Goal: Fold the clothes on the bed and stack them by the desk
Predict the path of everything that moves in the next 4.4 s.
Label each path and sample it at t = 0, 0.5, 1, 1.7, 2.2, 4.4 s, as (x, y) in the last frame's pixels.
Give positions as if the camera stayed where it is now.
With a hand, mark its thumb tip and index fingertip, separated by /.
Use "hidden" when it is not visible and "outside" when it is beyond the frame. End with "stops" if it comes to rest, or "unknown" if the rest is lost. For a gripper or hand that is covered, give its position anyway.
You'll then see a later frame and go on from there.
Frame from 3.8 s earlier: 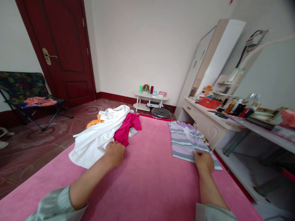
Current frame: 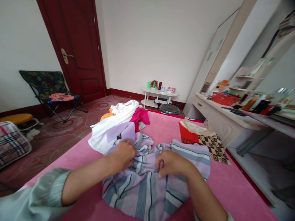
lilac and grey striped polo shirt: (150, 173) (154, 156) (153, 128) (160, 142) (162, 156) (116, 120)
left hand: (133, 164)/(133, 157) (129, 188)/(133, 168) unknown
right hand: (160, 175)/(158, 169) (181, 128)/(184, 131) (196, 124)/(199, 125) (184, 129)/(183, 128) (176, 156)/(176, 141) (209, 144)/(211, 148)

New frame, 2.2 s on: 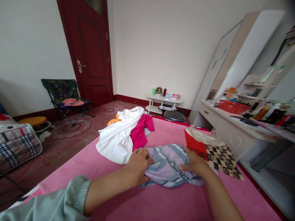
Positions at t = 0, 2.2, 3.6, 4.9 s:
lilac and grey striped polo shirt: (168, 165) (123, 126) (124, 128) (124, 128)
brown and beige checkered shirt with red trim: (213, 152) (207, 149) (180, 150) (166, 172)
left hand: (150, 178)/(153, 165) (129, 144)/(130, 132) (156, 172)/(161, 164) (132, 146)/(130, 149)
right hand: (182, 166)/(181, 150) (218, 155)/(220, 160) (216, 152)/(218, 151) (208, 152)/(209, 154)

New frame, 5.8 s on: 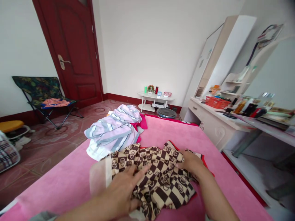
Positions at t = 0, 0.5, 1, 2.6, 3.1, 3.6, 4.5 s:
brown and beige checkered shirt with red trim: (154, 175) (140, 142) (113, 135) (142, 133) (120, 136) (167, 168) (167, 174)
left hand: (136, 203)/(148, 165) (105, 145)/(119, 137) (121, 141)/(121, 129) unknown
right hand: (179, 163)/(178, 153) (168, 121)/(169, 115) (135, 157)/(137, 143) (141, 172)/(144, 160) (144, 170)/(155, 148) unknown

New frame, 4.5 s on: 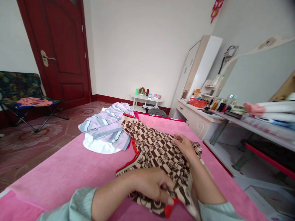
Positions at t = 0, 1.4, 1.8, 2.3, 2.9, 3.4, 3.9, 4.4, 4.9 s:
brown and beige checkered shirt with red trim: (159, 157) (141, 149) (162, 142) (165, 148) (169, 161) (151, 168) (150, 168) (145, 166) (145, 164)
left hand: (170, 205)/(165, 201) (144, 111)/(142, 112) (142, 146)/(146, 133) (167, 166)/(163, 165) (159, 156)/(161, 150) (100, 183)/(99, 180) (144, 135)/(144, 127) (144, 132)/(145, 133) (141, 131)/(139, 125)
right hand: (174, 139)/(174, 135) (141, 172)/(136, 164) (175, 142)/(175, 136) (170, 140)/(170, 136) (181, 146)/(188, 139) (185, 142)/(186, 141) (179, 144)/(185, 138) (148, 160)/(147, 152) (148, 143)/(155, 131)

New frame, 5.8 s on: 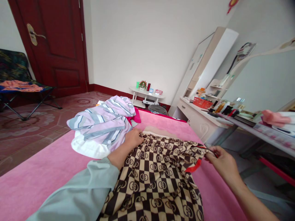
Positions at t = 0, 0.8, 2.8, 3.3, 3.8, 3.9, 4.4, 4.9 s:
brown and beige checkered shirt with red trim: (154, 178) (157, 170) (178, 178) (171, 181) (160, 162) (159, 160) (160, 161) (157, 154)
left hand: (143, 138)/(142, 134) (148, 131)/(150, 129) outside outside (176, 199)/(179, 176) (176, 200)/(179, 176) (174, 170)/(173, 154) (175, 172)/(176, 158)
right hand: (205, 152)/(206, 152) (191, 139)/(189, 139) unknown

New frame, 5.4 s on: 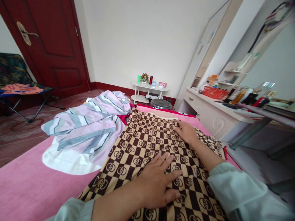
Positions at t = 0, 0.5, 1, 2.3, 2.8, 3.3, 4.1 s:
brown and beige checkered shirt with red trim: (154, 158) (159, 175) (172, 197) hidden outside outside (162, 176)
left hand: (183, 196)/(184, 171) (183, 200)/(184, 174) (181, 214)/(183, 183) unknown
right hand: (177, 127)/(178, 122) (180, 150)/(178, 138) outside unknown

